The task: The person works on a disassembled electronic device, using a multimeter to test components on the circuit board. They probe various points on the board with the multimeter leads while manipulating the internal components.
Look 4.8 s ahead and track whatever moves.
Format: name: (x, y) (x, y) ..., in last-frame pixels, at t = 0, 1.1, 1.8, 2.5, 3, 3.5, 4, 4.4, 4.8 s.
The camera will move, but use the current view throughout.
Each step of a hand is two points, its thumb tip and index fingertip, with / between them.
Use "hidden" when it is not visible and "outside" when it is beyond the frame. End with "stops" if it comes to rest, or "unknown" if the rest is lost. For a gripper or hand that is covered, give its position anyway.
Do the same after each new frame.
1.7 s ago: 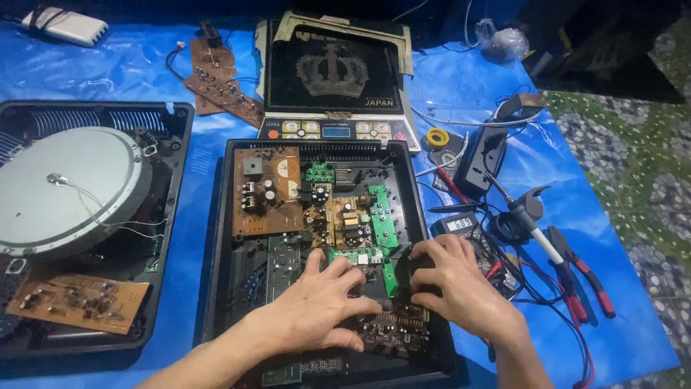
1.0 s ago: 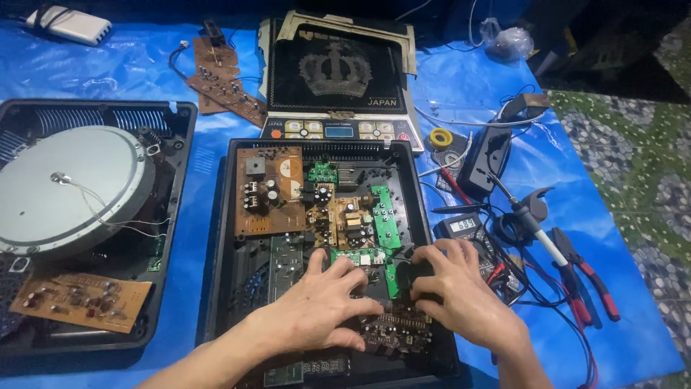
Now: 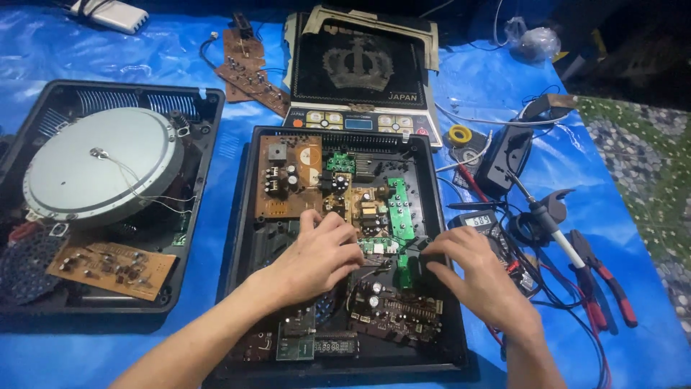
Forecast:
left hand: (357, 270)/(357, 262) (359, 292)/(351, 276) stops
right hand: (428, 268)/(424, 258) (389, 299)/(398, 298) (398, 291)/(411, 298) (404, 285)/(413, 294) (412, 283)/(412, 293) (399, 291)/(400, 296) (394, 293)/(403, 298) (395, 289)/(400, 292) (397, 288)/(401, 291)

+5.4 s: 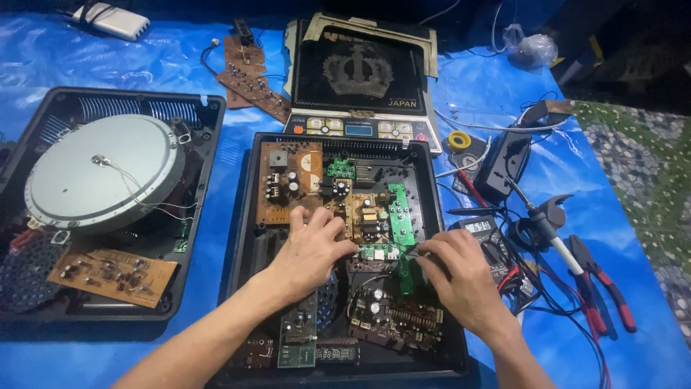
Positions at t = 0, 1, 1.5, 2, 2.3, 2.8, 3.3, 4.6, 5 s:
left hand: (329, 251)/(354, 246) (339, 259)/(360, 252) (351, 257)/(343, 255) (353, 261)/(343, 257) (352, 258)/(343, 255) (353, 264)/(356, 240) (355, 272)/(366, 240) (367, 284)/(369, 236) (369, 288)/(368, 238)
right hand: (420, 260)/(421, 248) (417, 263)/(418, 243) (406, 266)/(407, 262) (400, 272)/(400, 265) (399, 274)/(402, 266) (396, 273)/(398, 244) (410, 261)/(419, 232) (406, 262)/(414, 239) (404, 261)/(412, 242)

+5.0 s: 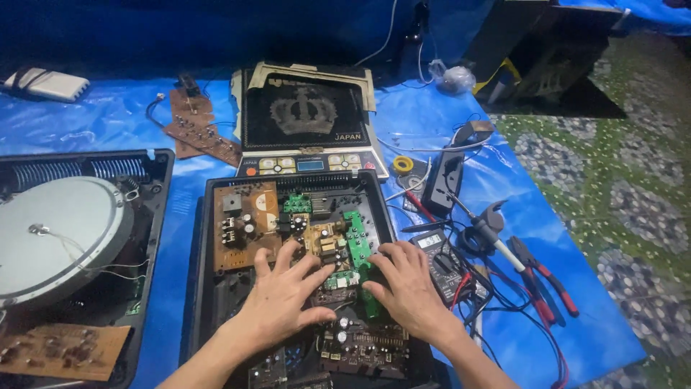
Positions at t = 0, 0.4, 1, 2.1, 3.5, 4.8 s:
left hand: (336, 317)/(330, 267) (334, 319)/(331, 267) (325, 291)/(321, 269) (319, 294)/(317, 282) (313, 281)/(309, 274) (320, 294)/(316, 284)
right hand: (365, 285)/(371, 265) (365, 285)/(371, 265) (394, 251)/(389, 246) (365, 283)/(358, 282) (365, 282)/(361, 270) (367, 278)/(364, 265)

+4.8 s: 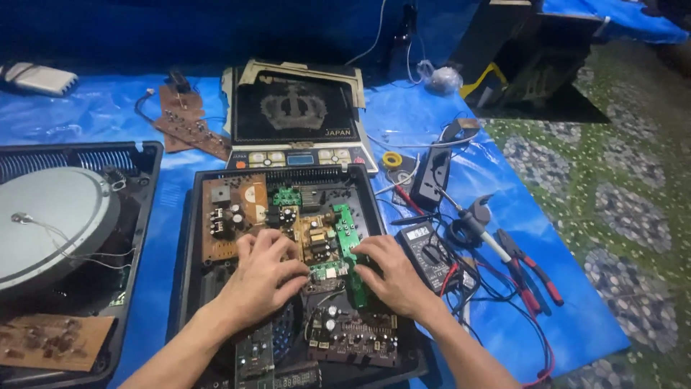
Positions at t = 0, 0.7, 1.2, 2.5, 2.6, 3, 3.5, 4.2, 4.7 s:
left hand: (308, 284)/(305, 274) (286, 253)/(289, 248) (281, 250)/(282, 245) (282, 246)/(284, 240) (282, 246)/(282, 241) (281, 243)/(281, 241) (283, 244)/(282, 241) stops

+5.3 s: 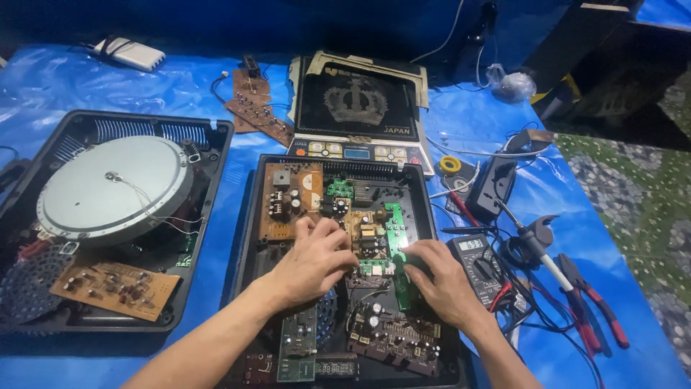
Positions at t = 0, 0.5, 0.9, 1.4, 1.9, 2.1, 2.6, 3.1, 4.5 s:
left hand: (346, 276)/(355, 265) (343, 273)/(354, 268) (338, 265)/(351, 258) (322, 260)/(344, 265) (325, 261)/(346, 268) (324, 264)/(344, 268) (326, 261)/(353, 264) (331, 263)/(357, 259) (352, 276)/(356, 262)

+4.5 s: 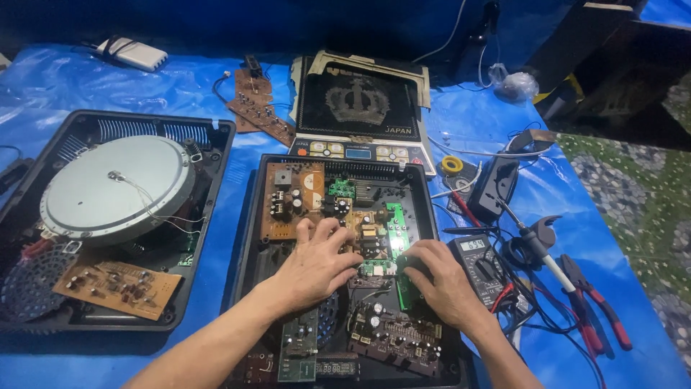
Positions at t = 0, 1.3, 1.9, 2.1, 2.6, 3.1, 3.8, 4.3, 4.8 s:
left hand: (353, 276)/(358, 262) (356, 276)/(361, 254) (356, 275)/(361, 254) (355, 276)/(364, 253) (356, 276)/(363, 252) (356, 277)/(365, 253) (355, 277)/(364, 254) (356, 277)/(368, 245) (356, 275)/(366, 242)

